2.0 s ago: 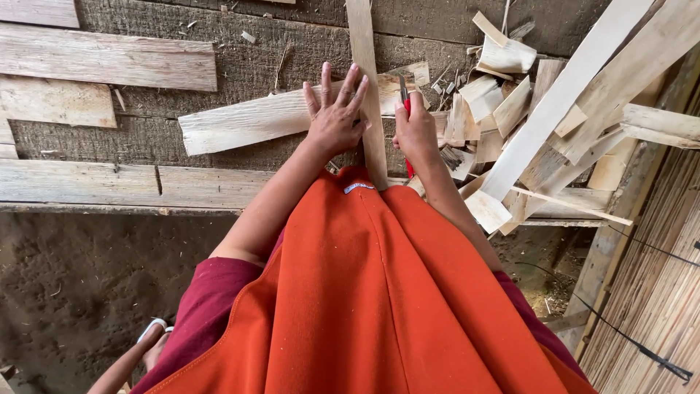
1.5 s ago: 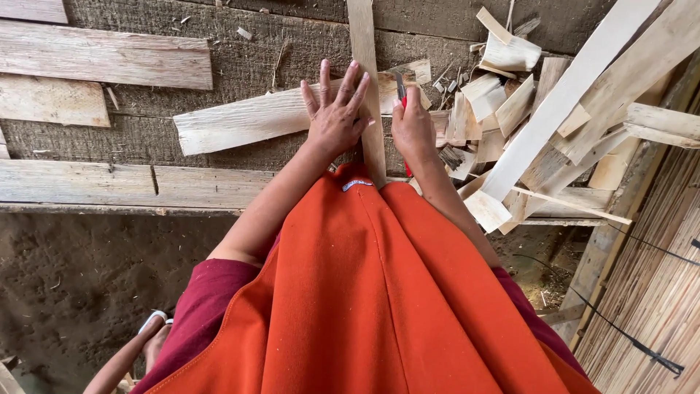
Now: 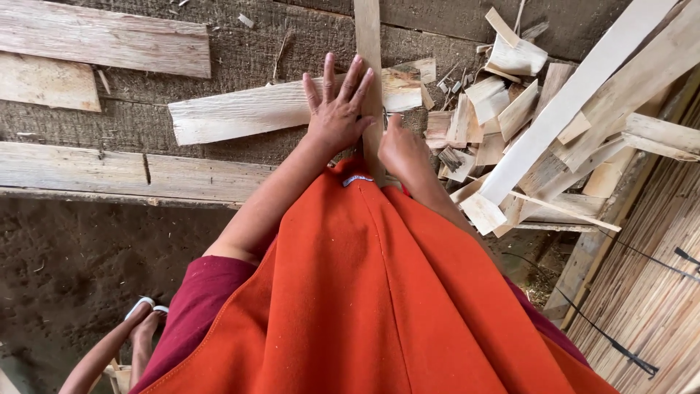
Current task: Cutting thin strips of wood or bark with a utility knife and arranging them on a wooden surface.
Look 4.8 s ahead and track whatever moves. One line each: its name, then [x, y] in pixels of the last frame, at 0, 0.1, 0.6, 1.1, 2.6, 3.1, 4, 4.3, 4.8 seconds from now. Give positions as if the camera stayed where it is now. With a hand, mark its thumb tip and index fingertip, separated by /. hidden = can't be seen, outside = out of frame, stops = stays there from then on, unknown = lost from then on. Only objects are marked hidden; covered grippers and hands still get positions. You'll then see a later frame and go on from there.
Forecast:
wide pale wood veneer strip with a knot hole: [287, 106] [288, 106] [286, 106] [285, 106] [276, 108] [291, 118] [263, 127] [275, 119] [231, 122]
red utility knife: [387, 127] [391, 133] [392, 113] [389, 120] [421, 108] [395, 124] stops
long narrow wooden guide slat: [370, 68] [370, 66] [368, 58] [370, 65] [410, 62] stops
left hand: [376, 121]/[371, 70] [377, 122]/[371, 70] [376, 119]/[371, 68] [376, 119]/[372, 69] [342, 116]/[335, 67] [349, 136]/[352, 131] [257, 128]/[238, 99] [271, 130]/[265, 113] [144, 105]/[155, 98]
right hand: [387, 132]/[391, 130] [386, 143]/[393, 141] [384, 92]/[390, 83] [387, 122]/[393, 120] [411, 108]/[421, 104] [384, 105]/[390, 94] [287, 90]/[305, 108] [294, 88]/[305, 108] [251, 90]/[269, 95]

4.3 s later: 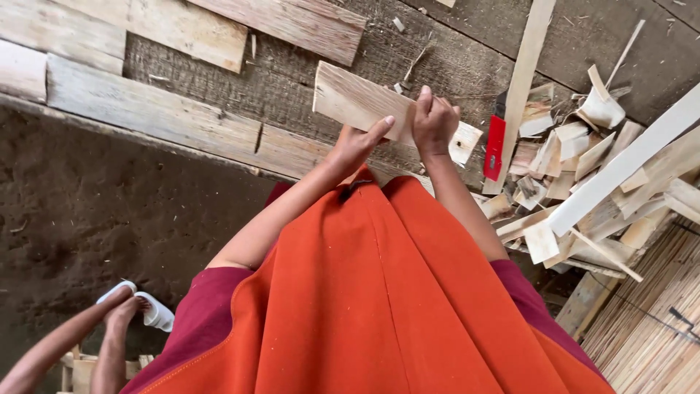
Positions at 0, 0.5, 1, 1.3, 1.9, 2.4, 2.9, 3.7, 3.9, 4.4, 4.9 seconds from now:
wide pale wood veneer strip with a knot hole: [394, 114] [389, 104] [382, 112] [377, 110] [375, 100] [374, 97] [376, 101] [340, 101] [339, 101] [331, 102] [334, 95]
left hand: [393, 123]/[382, 107] [325, 69]/[328, 66] [328, 85]/[349, 83] [330, 79]/[348, 81] [339, 73]/[346, 75] [332, 77]/[342, 74] [310, 66]/[317, 66] [296, 76]/[297, 68] [278, 76]/[282, 72] [276, 68]/[279, 79] [328, 91]/[330, 97]
right hand: [424, 89]/[422, 110] [416, 79]/[421, 88] [381, 108]/[391, 109] [380, 111]/[388, 109] [376, 93]/[384, 96] [372, 90]/[381, 92] [364, 126]/[377, 63] [351, 123]/[354, 90] [335, 125]/[346, 70] [362, 120]/[367, 93] [372, 114]/[371, 88]

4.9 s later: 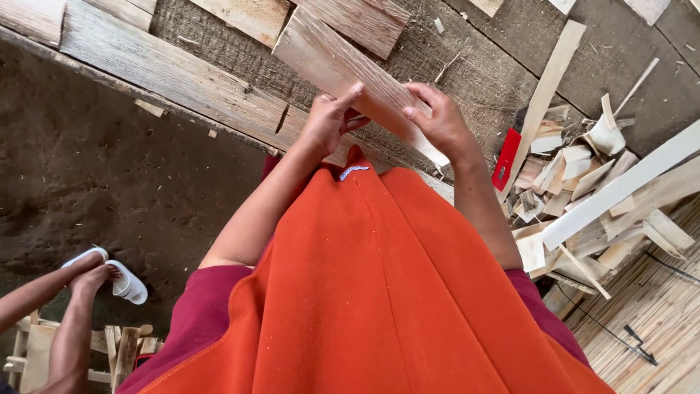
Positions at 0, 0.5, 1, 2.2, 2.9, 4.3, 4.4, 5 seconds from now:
wide pale wood veneer strip with a knot hole: [366, 90] [376, 103] [380, 74] [379, 77] [379, 77] [372, 70] [371, 69] [364, 66]
left hand: [361, 85]/[360, 91] [366, 97]/[363, 103] [350, 68]/[317, 55] [364, 91]/[352, 48] [365, 90]/[358, 48] [363, 89]/[356, 43] [361, 86]/[356, 42] [344, 25]/outside
right hand: [403, 115]/[404, 89] [398, 130]/[407, 92] [404, 127]/[417, 83] [406, 115]/[416, 83] [406, 113]/[414, 82] [386, 87]/[395, 78] [386, 84]/[394, 76] [366, 57]/[377, 3]

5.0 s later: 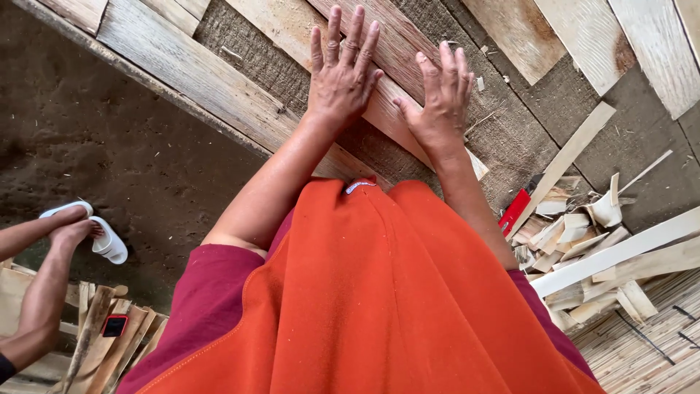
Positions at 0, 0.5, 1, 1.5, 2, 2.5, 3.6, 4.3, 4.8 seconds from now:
wide pale wood veneer strip with a knot hole: [394, 112] [396, 110] [390, 112] [391, 116] [396, 115] [396, 111] [406, 116] [402, 119] [398, 145]
left hand: [383, 70]/[376, 24] [384, 65]/[378, 21] [333, 68]/[328, 46] [348, 82]/[372, 55] [367, 78]/[380, 50] [377, 80]/[380, 49] [386, 87]/[384, 49] [373, 80]/[376, 47] [343, 104]/[350, 66]
right hand: [397, 101]/[420, 56] [395, 102]/[412, 60] [365, 120]/[380, 92] [365, 116]/[377, 92] [368, 116]/[376, 92] [392, 114]/[396, 111] [406, 134]/[415, 133] [425, 156]/[449, 139] [434, 147]/[434, 144]

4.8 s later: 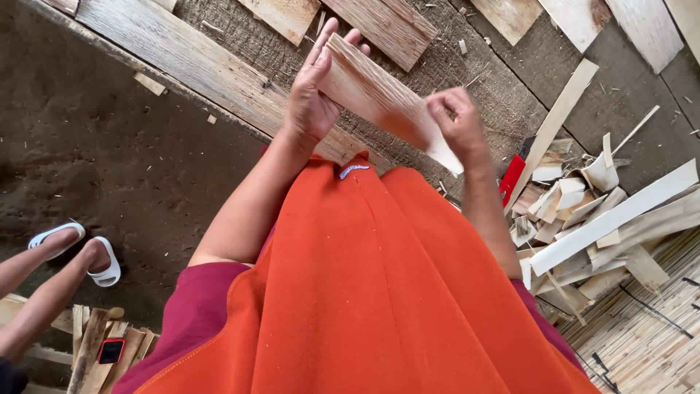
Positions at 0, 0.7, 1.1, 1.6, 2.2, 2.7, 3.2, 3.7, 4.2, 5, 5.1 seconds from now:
wide pale wood veneer strip with a knot hole: [388, 103] [406, 117] [408, 115] [419, 107] [419, 100] [442, 116] [425, 101] [424, 79] [427, 95] [430, 106] [429, 105]
left hand: [329, 54]/[334, 22] [374, 78]/[375, 51] [396, 76]/[398, 53] [398, 98]/[411, 50] [420, 102]/[435, 54] [439, 110]/[457, 57] [415, 46]/[419, 16] [367, 49]/[366, 31] [369, 65]/[366, 30] [378, 96]/[368, 56] [384, 118]/[367, 54]
right hand: [425, 105]/[425, 104] [428, 83]/[427, 60] [427, 80]/[425, 60] [441, 74]/[441, 51] [434, 76]/[431, 53] [468, 96]/[476, 74] [470, 97]/[461, 94] [468, 106]/[471, 108] [468, 73]/[462, 54] [390, 57]/[379, 67] [390, 56]/[378, 72]

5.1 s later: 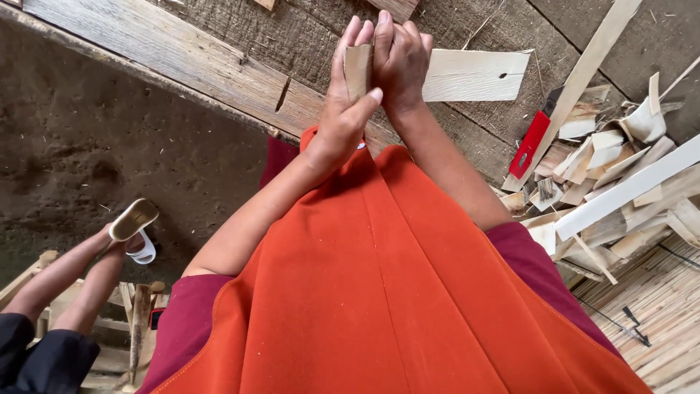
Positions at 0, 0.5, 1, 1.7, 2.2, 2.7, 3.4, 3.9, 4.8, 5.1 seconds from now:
wide pale wood veneer strip with a knot hole: [433, 76] [433, 74] [407, 67] [377, 73] [384, 59] [382, 45] [381, 40] [381, 40] [385, 42] [385, 46]
left hand: [380, 98]/[353, 25] [370, 84]/[355, 23] [341, 61]/[332, 24] [345, 90]/[339, 32] [369, 86]/[359, 30] [367, 69]/[356, 16] [370, 61]/[362, 9] [371, 61]/[365, 10] [365, 64]/[364, 7] [365, 65]/[361, 5]
right hand: [384, 20]/[373, 38] [383, 18]/[373, 32] [416, 106]/[406, 30] [387, 82]/[386, 32] [389, 92]/[395, 52] [387, 78]/[393, 34] [390, 74]/[394, 37] [390, 73]/[393, 36] [404, 73]/[418, 46] [404, 78]/[417, 49]

